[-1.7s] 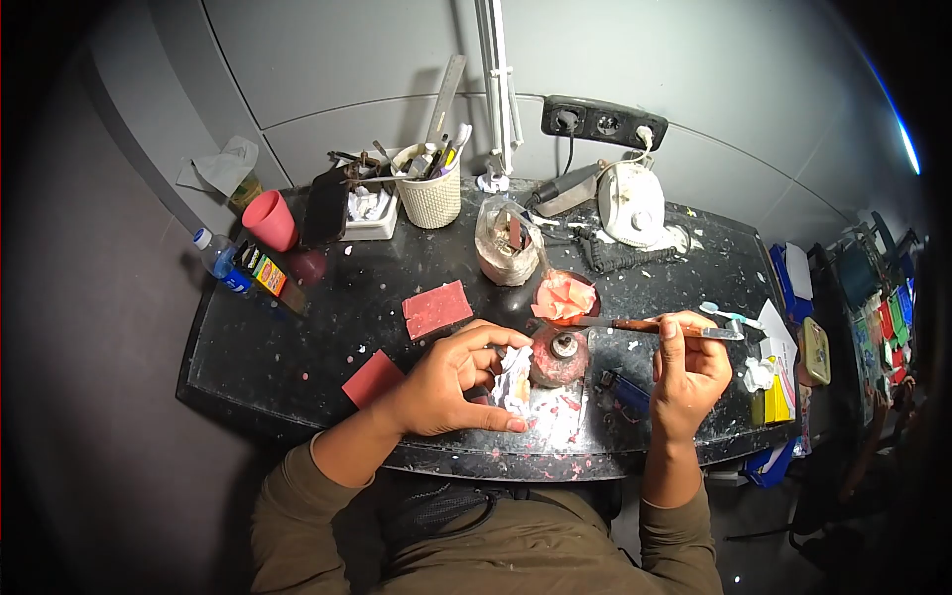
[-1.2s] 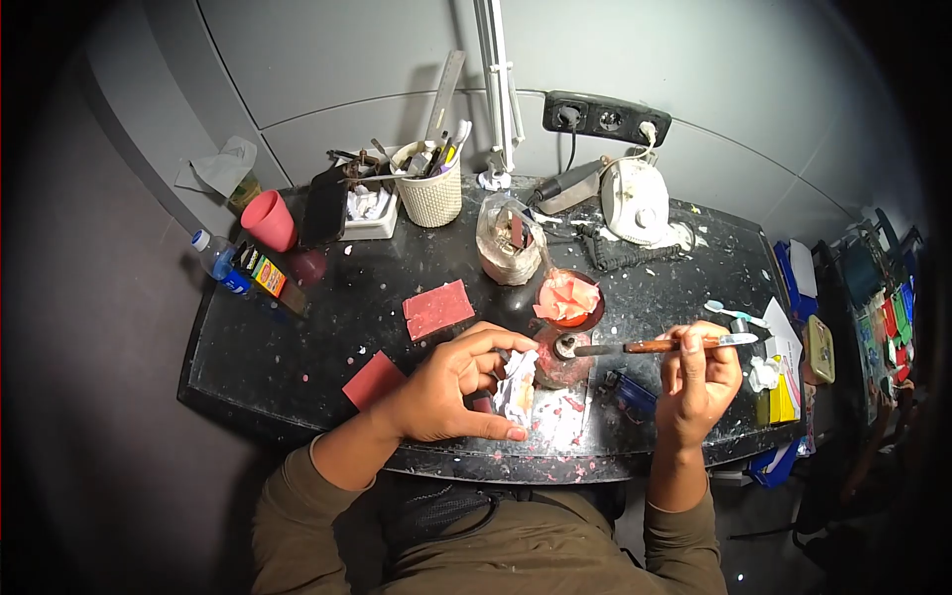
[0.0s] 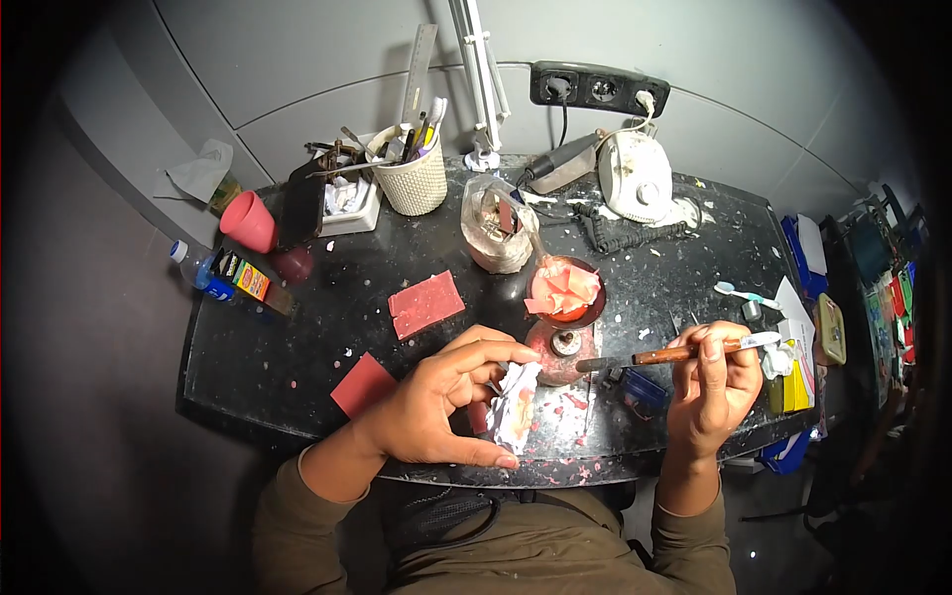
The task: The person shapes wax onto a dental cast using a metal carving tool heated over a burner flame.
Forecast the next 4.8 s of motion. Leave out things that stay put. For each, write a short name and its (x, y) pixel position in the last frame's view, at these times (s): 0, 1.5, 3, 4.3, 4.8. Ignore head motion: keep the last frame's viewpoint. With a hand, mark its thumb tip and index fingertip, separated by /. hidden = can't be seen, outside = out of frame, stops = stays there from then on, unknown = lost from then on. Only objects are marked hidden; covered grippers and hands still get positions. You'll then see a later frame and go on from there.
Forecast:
wooden-handled wax knife: (669, 356) (635, 396) (629, 387) (671, 345) (680, 346)
right hand: (709, 338)/(707, 335) (639, 400)/(644, 387) (631, 383)/(636, 377) (705, 316)/(698, 327) (715, 325)/(710, 325)

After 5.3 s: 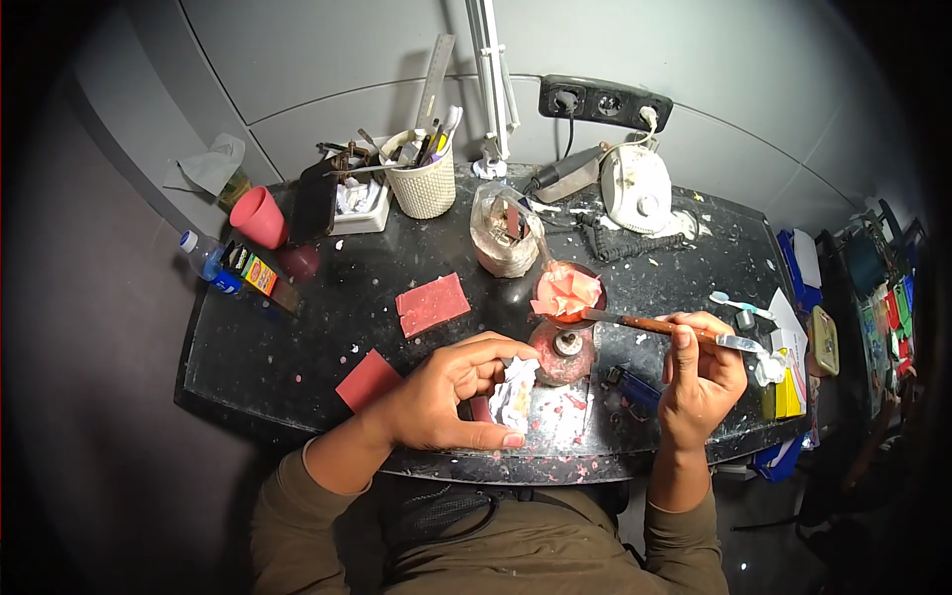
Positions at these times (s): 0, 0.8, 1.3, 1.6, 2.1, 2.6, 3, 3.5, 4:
white dental cast with pink wax: (513, 396) (511, 391) (511, 390) (512, 392) (509, 401) (505, 417) (503, 410) (511, 418) (493, 432)
wooden-handled wax knife: (654, 326) (625, 386) (625, 386) (627, 385) (669, 353) (666, 354) (641, 357) (601, 363) (601, 363)
left hand: (512, 446)/(540, 358) (513, 440)/(536, 354) (513, 439)/(536, 352) (514, 440)/(537, 353) (501, 454)/(541, 357) (487, 472)/(539, 369) (485, 469)/(539, 365) (488, 476)/(545, 372) (439, 466)/(539, 397)
right hand: (681, 329)/(684, 319) (626, 393)/(635, 377) (627, 393)/(635, 376) (633, 391)/(640, 374) (703, 331)/(697, 332) (696, 328)/(690, 333) (641, 333)/(657, 358) (723, 390)/(730, 384) (736, 386)/(735, 385)

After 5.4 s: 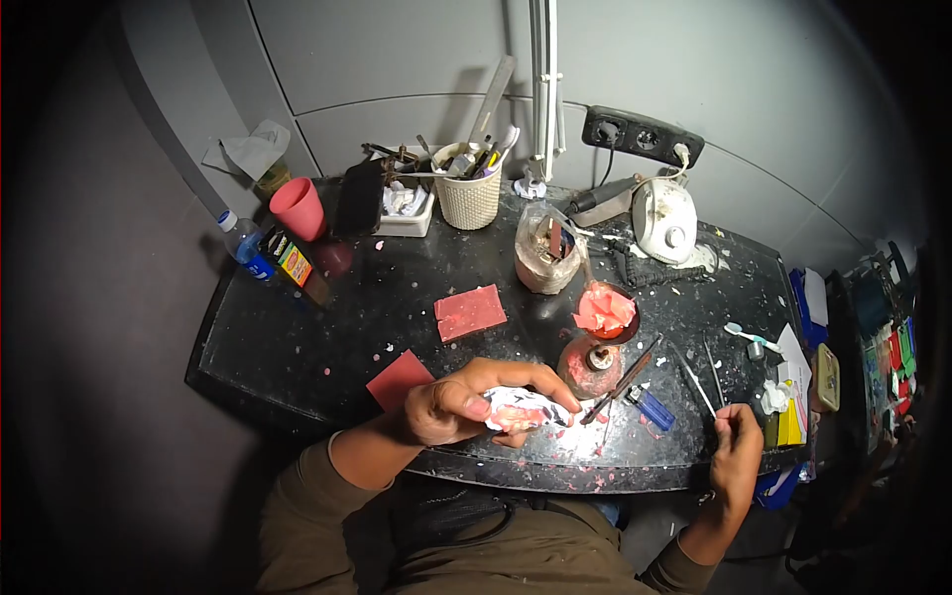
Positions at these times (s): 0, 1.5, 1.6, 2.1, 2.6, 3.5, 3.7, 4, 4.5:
white dental cast with pink wax: (524, 411) (505, 417) (505, 417) (503, 413) (504, 411) (500, 406) stops
thin metal carving tool: (708, 403) (552, 475) stops
left hand: (482, 408)/(569, 403) (495, 357)/(538, 406) (497, 356)/(539, 407) (507, 378)/(540, 361) (513, 380)/(539, 362) (516, 354)/(545, 407) stops
right hand: (722, 420)/(723, 418) (522, 458)/(526, 438) (522, 457)/(527, 437) (522, 453)/(522, 435) (523, 447)/(523, 431) (519, 444)/(523, 426) stops

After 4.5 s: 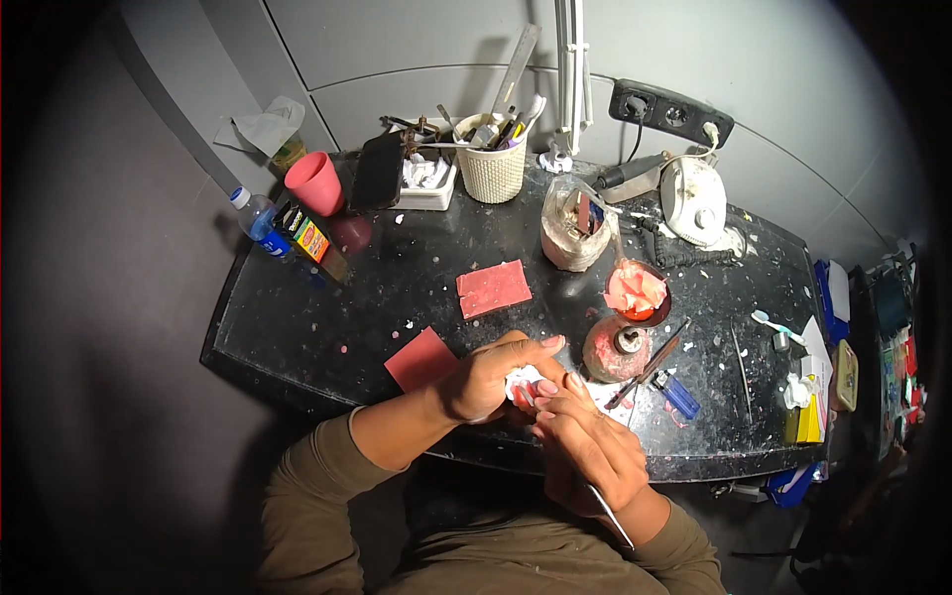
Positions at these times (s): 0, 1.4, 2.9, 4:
left hand: (542, 336)/(564, 394) (543, 339)/(572, 393) (545, 344)/(574, 389) (547, 375)/(570, 339)

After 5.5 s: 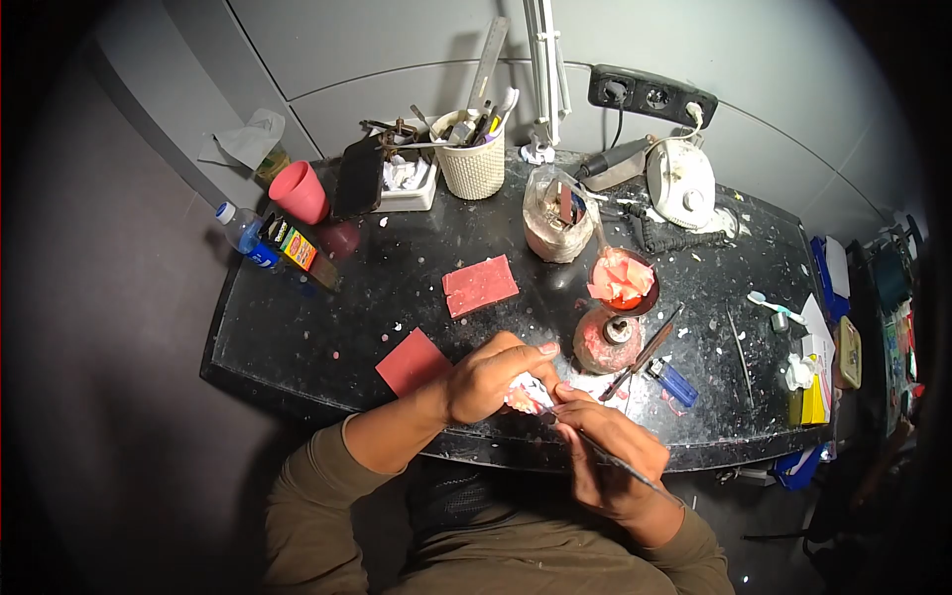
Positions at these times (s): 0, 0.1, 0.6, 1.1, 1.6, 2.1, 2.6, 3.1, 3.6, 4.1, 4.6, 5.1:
white dental cast with pink wax: (527, 394) (529, 395) (529, 387) (534, 392) (534, 397) (532, 393) (527, 390) (531, 391) (529, 388) (530, 388) (532, 389) (558, 374)
thin metal carving tool: (607, 455) (610, 456) (595, 440) (586, 440) (696, 401) (596, 465) (581, 468) (589, 464) (596, 462) (598, 456) (602, 447) (719, 409)
left hand: (540, 351)/(556, 393) (541, 351)/(555, 390) (541, 333)/(542, 395) (548, 345)/(536, 404) (542, 351)/(564, 405) (539, 343)/(565, 392) (539, 342)/(559, 391) (545, 341)/(557, 392) (546, 342)/(553, 392) (547, 342)/(552, 391) (549, 336)/(554, 394) (571, 449)/(579, 315)
right hand: (564, 422)/(567, 412) (564, 420)/(568, 409) (553, 411)/(552, 393) (573, 437)/(550, 400) (661, 406)/(662, 401) (555, 432)/(560, 417) (556, 429)/(555, 413) (562, 429)/(564, 413) (566, 430)/(565, 414) (567, 423)/(562, 412) (573, 415)/(571, 402) (678, 401)/(679, 395)

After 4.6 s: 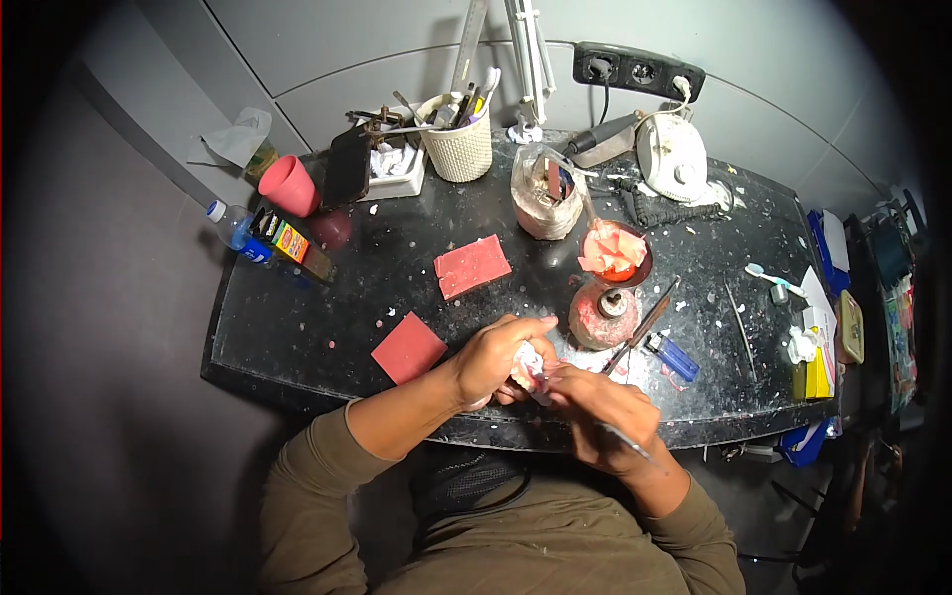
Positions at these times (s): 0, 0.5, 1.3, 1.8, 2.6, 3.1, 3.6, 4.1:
white dental cast with pink wax: (528, 367) (551, 349) (552, 360) (557, 361) (546, 360) stops
thin metal carving tool: (601, 424) (720, 381) (654, 403) (657, 368) (628, 429) (631, 422) (626, 425) (636, 413)
left hand: (542, 312)/(550, 371) (568, 426)/(570, 288) (572, 390)/(557, 315) (580, 395)/(557, 319) (570, 378)/(537, 332) (566, 376)/(540, 327) (567, 375)/(548, 323) (567, 375)/(552, 326)
right hand: (570, 392)/(567, 378) (677, 373)/(678, 367) (594, 386)/(593, 376) (614, 374)/(604, 375) (580, 397)/(586, 377) (586, 392)/(586, 375) stops

